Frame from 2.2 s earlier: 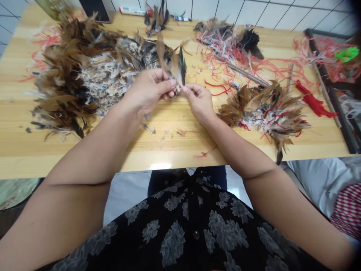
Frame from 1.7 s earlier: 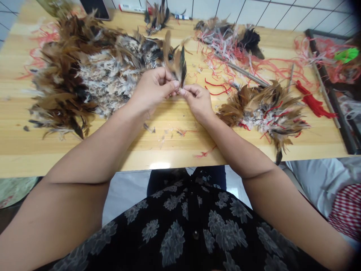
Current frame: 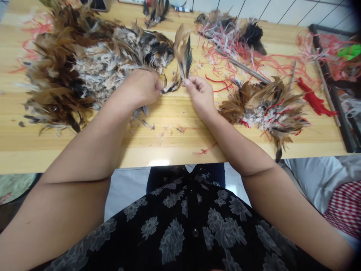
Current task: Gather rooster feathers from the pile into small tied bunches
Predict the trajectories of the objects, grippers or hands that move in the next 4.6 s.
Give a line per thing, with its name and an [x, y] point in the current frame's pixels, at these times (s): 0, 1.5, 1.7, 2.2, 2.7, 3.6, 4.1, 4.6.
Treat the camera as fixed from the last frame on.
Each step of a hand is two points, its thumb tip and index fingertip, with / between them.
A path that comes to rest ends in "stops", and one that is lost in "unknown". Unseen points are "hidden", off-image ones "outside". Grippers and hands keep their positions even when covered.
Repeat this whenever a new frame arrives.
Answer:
bunch of brown and black feathers: [184, 57] [180, 61] [183, 62] [186, 59] [185, 59] [183, 60] [187, 58] [181, 65]
right hand: [176, 75]/[181, 87] [170, 78]/[176, 88] [169, 82]/[178, 91] [173, 74]/[180, 88] [174, 77]/[180, 89] [170, 74]/[182, 89] [172, 72]/[182, 87] [170, 76]/[177, 91]

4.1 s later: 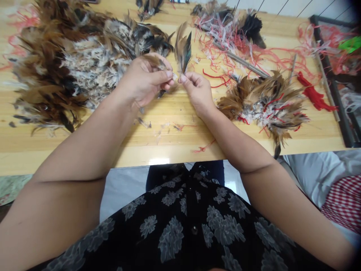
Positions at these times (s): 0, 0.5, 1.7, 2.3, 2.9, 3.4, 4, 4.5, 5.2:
bunch of brown and black feathers: [183, 53] [177, 59] [176, 57] [169, 55] [180, 54] [179, 53] [176, 58] [182, 54] [184, 53]
dark green-black feather: hidden hidden hidden hidden [163, 81] [158, 52] [161, 59] hidden hidden
left hand: [179, 77]/[167, 71] [170, 83]/[169, 80] [173, 82]/[171, 84] [179, 83]/[168, 81] [160, 103]/[152, 97] [160, 75]/[155, 74] [169, 81]/[170, 76] [165, 88]/[165, 84] [165, 75]/[165, 70]
right hand: [168, 67]/[178, 84] [165, 71]/[174, 87] [165, 83]/[175, 91] [163, 83]/[171, 89] [169, 73]/[178, 86] [170, 74]/[177, 86] [162, 73]/[176, 90] [169, 74]/[179, 87] [173, 70]/[180, 85]

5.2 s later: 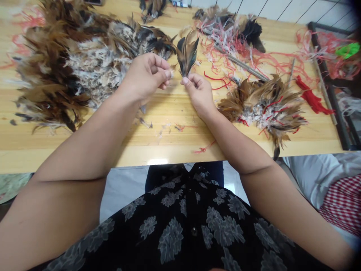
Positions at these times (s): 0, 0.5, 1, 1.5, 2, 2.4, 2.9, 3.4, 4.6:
bunch of brown and black feathers: [186, 56] [182, 58] [181, 58] [180, 59] [178, 59] [183, 57] [185, 55] [182, 59] [180, 60]
left hand: [167, 76]/[167, 71] [171, 80]/[172, 77] [171, 85]/[168, 81] [186, 84]/[170, 80] [173, 77]/[165, 71] [137, 71]/[130, 64] [168, 67]/[159, 61] [182, 80]/[171, 75] [147, 57]/[146, 57]
right hand: [175, 72]/[182, 87] [171, 77]/[180, 90] [166, 77]/[181, 90] [167, 80]/[182, 90] [165, 83]/[184, 91] [169, 79]/[184, 90] [170, 74]/[183, 88] [165, 78]/[182, 90] [169, 83]/[182, 91]

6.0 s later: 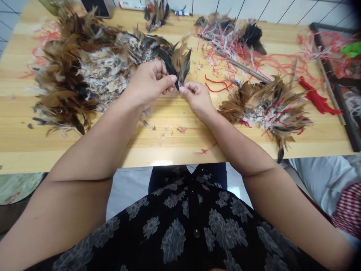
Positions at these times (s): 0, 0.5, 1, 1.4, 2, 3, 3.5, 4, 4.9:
left hand: [180, 82]/[166, 81] [189, 79]/[168, 78] [186, 89]/[172, 85] [183, 87]/[171, 83] [190, 82]/[172, 83] [180, 93]/[177, 93] [190, 80]/[172, 85] [188, 84]/[174, 85] [180, 87]/[180, 90]
right hand: [164, 82]/[183, 95] [164, 83]/[184, 94] [172, 84]/[183, 93] [170, 81]/[184, 92] [174, 80]/[186, 92] [182, 84]/[186, 92] [178, 82]/[184, 91] [176, 82]/[184, 93] [180, 87]/[183, 95]

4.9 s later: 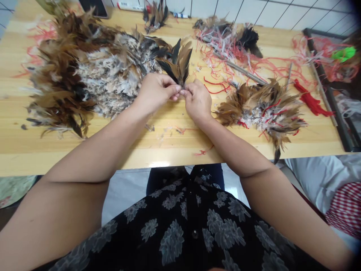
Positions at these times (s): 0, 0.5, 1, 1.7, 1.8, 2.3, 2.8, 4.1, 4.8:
bunch of brown and black feathers: [178, 66] [170, 57] [175, 60] [183, 60] [187, 60] [190, 60] [189, 60] [180, 66] [186, 62]
left hand: [179, 88]/[179, 92] [182, 78]/[171, 84] [183, 81]/[172, 87] [166, 57]/[151, 54] [151, 58]/[142, 59] [156, 84]/[160, 82] [190, 81]/[174, 78] [188, 89]/[166, 71] [154, 72]/[143, 71]
right hand: [179, 88]/[182, 97] [170, 83]/[179, 89] [167, 83]/[178, 94] [177, 76]/[182, 90] [179, 72]/[183, 88] [178, 67]/[187, 86] [176, 71]/[184, 88] [164, 83]/[180, 94] [176, 75]/[183, 90]

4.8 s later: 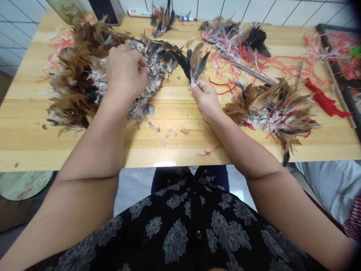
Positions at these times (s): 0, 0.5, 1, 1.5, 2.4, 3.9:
left hand: [160, 74]/[150, 74] [164, 73]/[162, 67] [180, 92]/[178, 92] [173, 101]/[175, 99] [191, 82]/[175, 87] [166, 100]/[165, 98]

